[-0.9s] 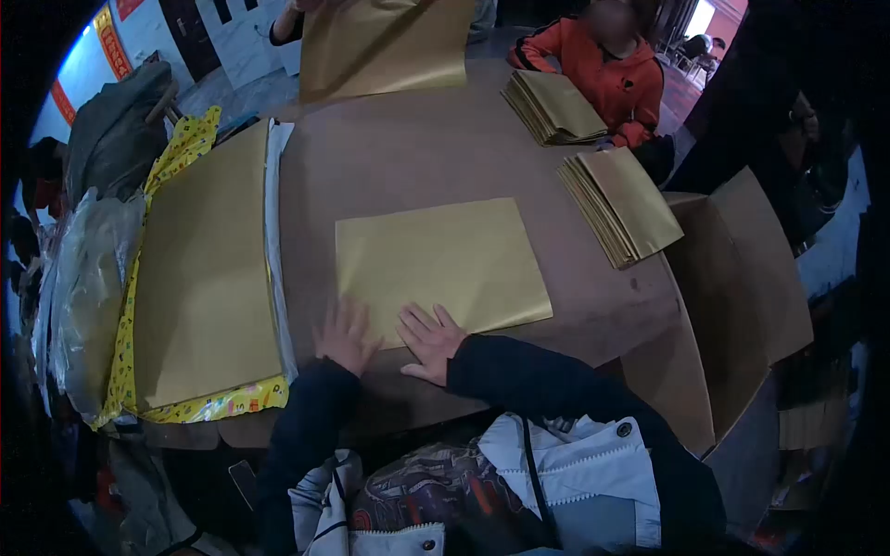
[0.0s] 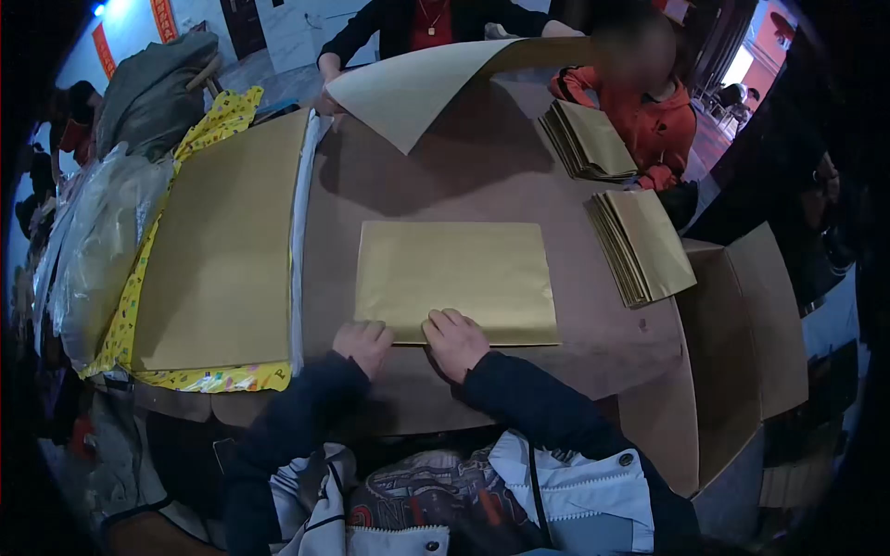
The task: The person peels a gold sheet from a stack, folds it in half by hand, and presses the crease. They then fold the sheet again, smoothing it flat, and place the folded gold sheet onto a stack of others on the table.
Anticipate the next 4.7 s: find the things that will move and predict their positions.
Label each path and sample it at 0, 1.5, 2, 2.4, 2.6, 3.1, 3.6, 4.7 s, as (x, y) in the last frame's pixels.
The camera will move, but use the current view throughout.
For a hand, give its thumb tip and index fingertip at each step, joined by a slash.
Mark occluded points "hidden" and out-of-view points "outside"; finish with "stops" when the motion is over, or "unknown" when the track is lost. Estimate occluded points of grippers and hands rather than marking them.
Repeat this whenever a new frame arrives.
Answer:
folded gold paper sheet: (455, 282) (461, 366) (463, 370) (469, 343) (469, 321) (462, 313) (467, 312) (457, 312)
left hand: (382, 347)/(385, 335) (384, 406)/(387, 397) (389, 419)/(394, 419) (399, 396)/(404, 387) (399, 361)/(394, 351) (394, 327)/(385, 305) (441, 273)/(439, 264) (462, 333)/(465, 306)
right hand: (433, 347)/(432, 329) (534, 380)/(524, 362) (537, 404)/(532, 396) (548, 376)/(543, 367) (544, 349)/(545, 346) (536, 323)/(539, 325) (536, 320)/(539, 323) (492, 304)/(499, 272)

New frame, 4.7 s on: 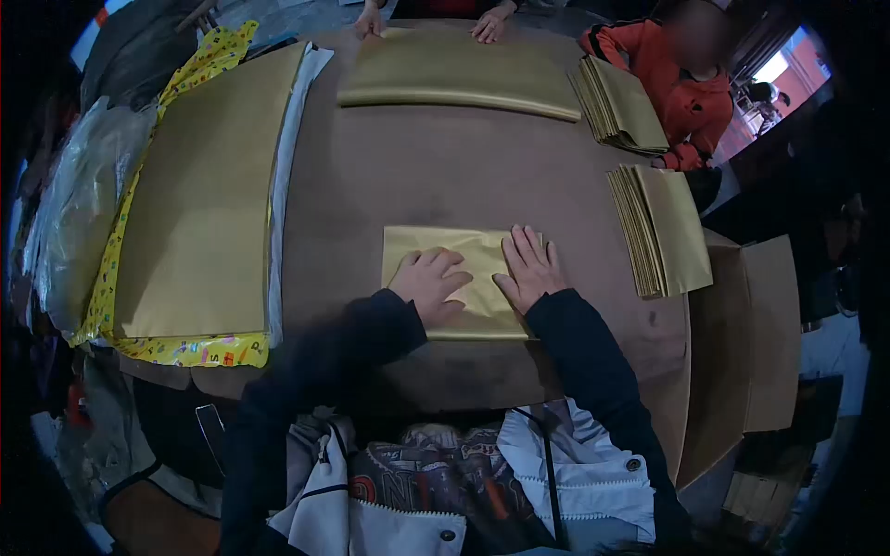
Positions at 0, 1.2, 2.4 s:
left hand: (460, 309)/(467, 279) (436, 298)/(438, 259) (447, 370)/(436, 316)
right hand: (497, 278)/(509, 240) (497, 270)/(516, 230) (525, 289)/(542, 251)

